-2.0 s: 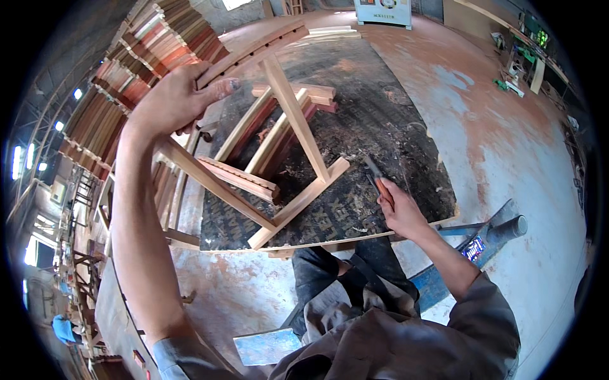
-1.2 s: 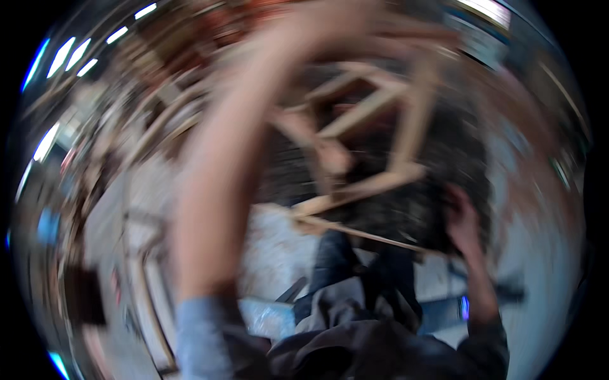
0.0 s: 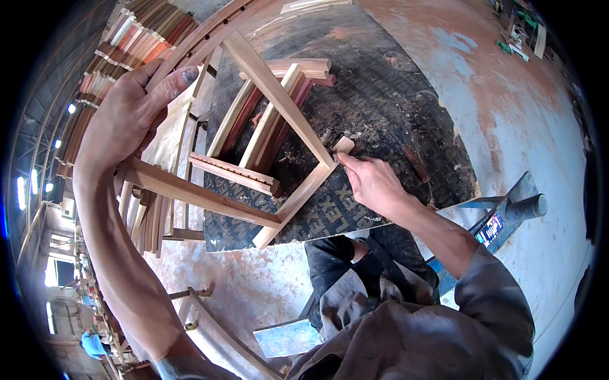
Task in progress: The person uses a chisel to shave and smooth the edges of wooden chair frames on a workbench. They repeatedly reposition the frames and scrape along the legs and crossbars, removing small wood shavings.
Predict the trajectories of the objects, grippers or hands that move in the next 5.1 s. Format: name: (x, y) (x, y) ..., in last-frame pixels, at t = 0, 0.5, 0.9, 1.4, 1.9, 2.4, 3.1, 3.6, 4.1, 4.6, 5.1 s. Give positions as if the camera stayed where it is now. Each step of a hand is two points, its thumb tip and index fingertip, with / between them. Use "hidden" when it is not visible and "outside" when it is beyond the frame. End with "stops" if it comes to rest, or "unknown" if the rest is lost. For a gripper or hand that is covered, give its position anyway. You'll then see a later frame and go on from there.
wooden chair frame: (243, 147) (238, 150) (239, 154) (243, 150) (233, 160) (232, 172) (234, 178) (229, 180) (232, 174) hidden hidden
orange-handled scraping knife: (349, 165) (348, 186) (329, 173) (349, 190) (327, 208) (297, 237) (294, 229) (285, 225) (291, 248) (286, 240) (284, 240)
left hand: (196, 71)/(175, 85) (197, 77)/(179, 85) (180, 80)/(167, 78) (182, 76)/(164, 82) (218, 57)/(180, 72) (193, 58)/(166, 90) (194, 58)/(168, 99) (209, 51)/(170, 115) (201, 55)/(166, 102) unknown
right hand: (350, 170)/(343, 155) (363, 204)/(348, 181) (343, 189)/(329, 166) (365, 206)/(350, 183) (344, 232)/(330, 202) (309, 258)/(297, 228) (310, 258)/(297, 228) (304, 249)/(287, 222) (314, 277)/(296, 246) (301, 265)/(286, 233) (305, 267)/(288, 235)

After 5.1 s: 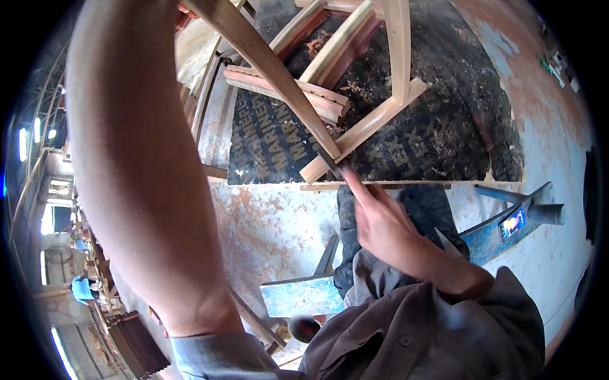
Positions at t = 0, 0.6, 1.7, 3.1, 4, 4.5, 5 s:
wooden chair frame: hidden (368, 49) (94, 115) (121, 130) stops
wooden chair frame: (319, 43) (319, 43) (319, 43) (306, 48) outside outside (423, 30)
orange-handled scraping knife: (343, 175) (464, 116) (463, 117) (465, 115) (466, 117) (456, 126) (458, 134)
right hand: (361, 212)/(352, 169) (461, 137)/(465, 111) (462, 140)/(466, 114) (467, 127)/(470, 107) (453, 142)/(460, 117) (449, 143)/(454, 120) (473, 148)/(478, 126)

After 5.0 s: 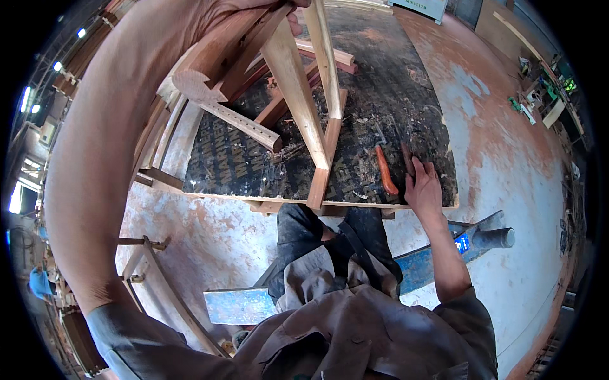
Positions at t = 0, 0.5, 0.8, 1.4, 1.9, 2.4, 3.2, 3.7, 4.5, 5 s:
wooden chair frame: (304, 81) (316, 77) (321, 76) (293, 78) (294, 87) (290, 91) (286, 91) (285, 88) (287, 84) (293, 88)
narrow chisel with brown handle: (409, 163) (404, 174) (356, 215) (325, 213) (316, 199) (315, 201) (309, 193) (307, 192) (310, 188) (310, 186)
left hand: (309, 2)/(300, 5) (328, 6)/(327, 3) (343, 0)/outside outside (267, 2)/outside outside (260, 6)/outside (263, 5)/outside (262, 5)/outside (267, 3)/outside
right hand: (409, 179)/(416, 159) (405, 189)/(398, 188) (364, 233)/(363, 221) (332, 230)/(328, 206) (319, 218)/(316, 193) (318, 220)/(320, 198) (318, 222)/(309, 189) (316, 213)/(306, 188) (314, 197)/(306, 181) (318, 210)/(308, 183)

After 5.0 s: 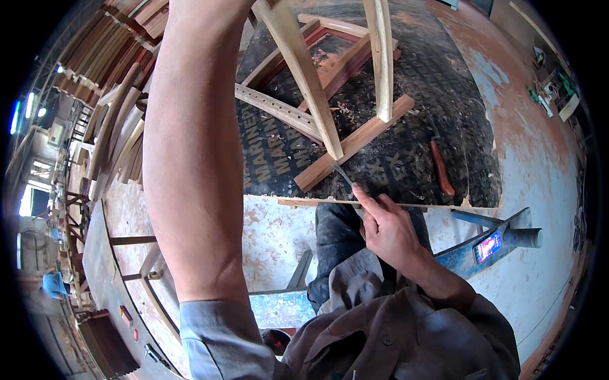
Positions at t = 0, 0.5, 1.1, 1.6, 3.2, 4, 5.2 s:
wooden chair frame: (338, 71) (333, 70) (334, 69) (336, 67) (344, 47) (334, 54) (344, 61)
narrow chisel with brown handle: (357, 188) (344, 177) (354, 184) (356, 184) (398, 145) (375, 135) (406, 149)
right hand: (365, 214)/(355, 185) (361, 198)/(343, 172) (365, 203)/(350, 177) (371, 205)/(353, 180) (411, 166)/(398, 142) (393, 159)/(377, 130) (427, 180)/(407, 151)

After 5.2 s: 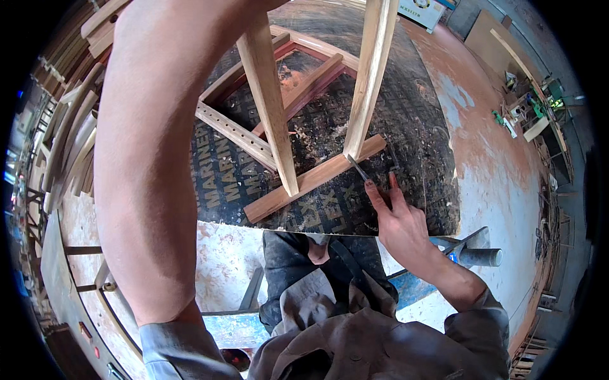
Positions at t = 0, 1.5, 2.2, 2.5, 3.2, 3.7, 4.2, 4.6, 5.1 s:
wooden chair frame: (319, 95) (292, 87) (255, 127) (332, 151) (276, 121) (268, 120) (280, 110) (260, 101) (293, 128)
narrow chisel with brown handle: (368, 180) (316, 219) (372, 249) (349, 227) (341, 218) (338, 210) (347, 198) (356, 198) (358, 217)
left hand: outside outside (164, 5)/outside (391, 4)/outside outside outside outside outside outside
right hand: (387, 213)/(369, 184) (318, 248)/(317, 205) (369, 270)/(380, 242) (345, 257)/(354, 224) (338, 252)/(344, 215) (334, 241)/(339, 208) (340, 218)/(346, 188) (359, 221)/(359, 192) (376, 227)/(361, 213)

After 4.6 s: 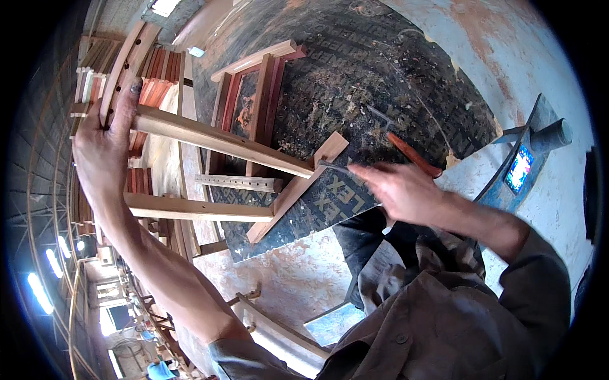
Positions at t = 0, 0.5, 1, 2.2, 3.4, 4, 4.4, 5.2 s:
wooden chair frame: (211, 176) (212, 201) (190, 217) (178, 262) (181, 263) (180, 263) (180, 259) (179, 255)
narrow chisel with brown handle: (354, 172) (367, 189) (360, 212) (350, 212) (346, 207) (343, 208) (342, 209) (333, 213)
left hand: (130, 93)/(115, 112) (114, 153)/(90, 125) (162, 201)/(118, 156) (81, 236)/(111, 216) (81, 246)/(110, 225) (74, 263)/(110, 221) (76, 261)/(110, 222) (75, 253)/(108, 220)
right hand: (372, 191)/(353, 166) (391, 187)/(366, 184) (391, 208)/(364, 203) (375, 216)/(351, 210) (370, 212)/(343, 207) (362, 208)/(335, 203) (363, 215)/(339, 206) (353, 217)/(328, 209)

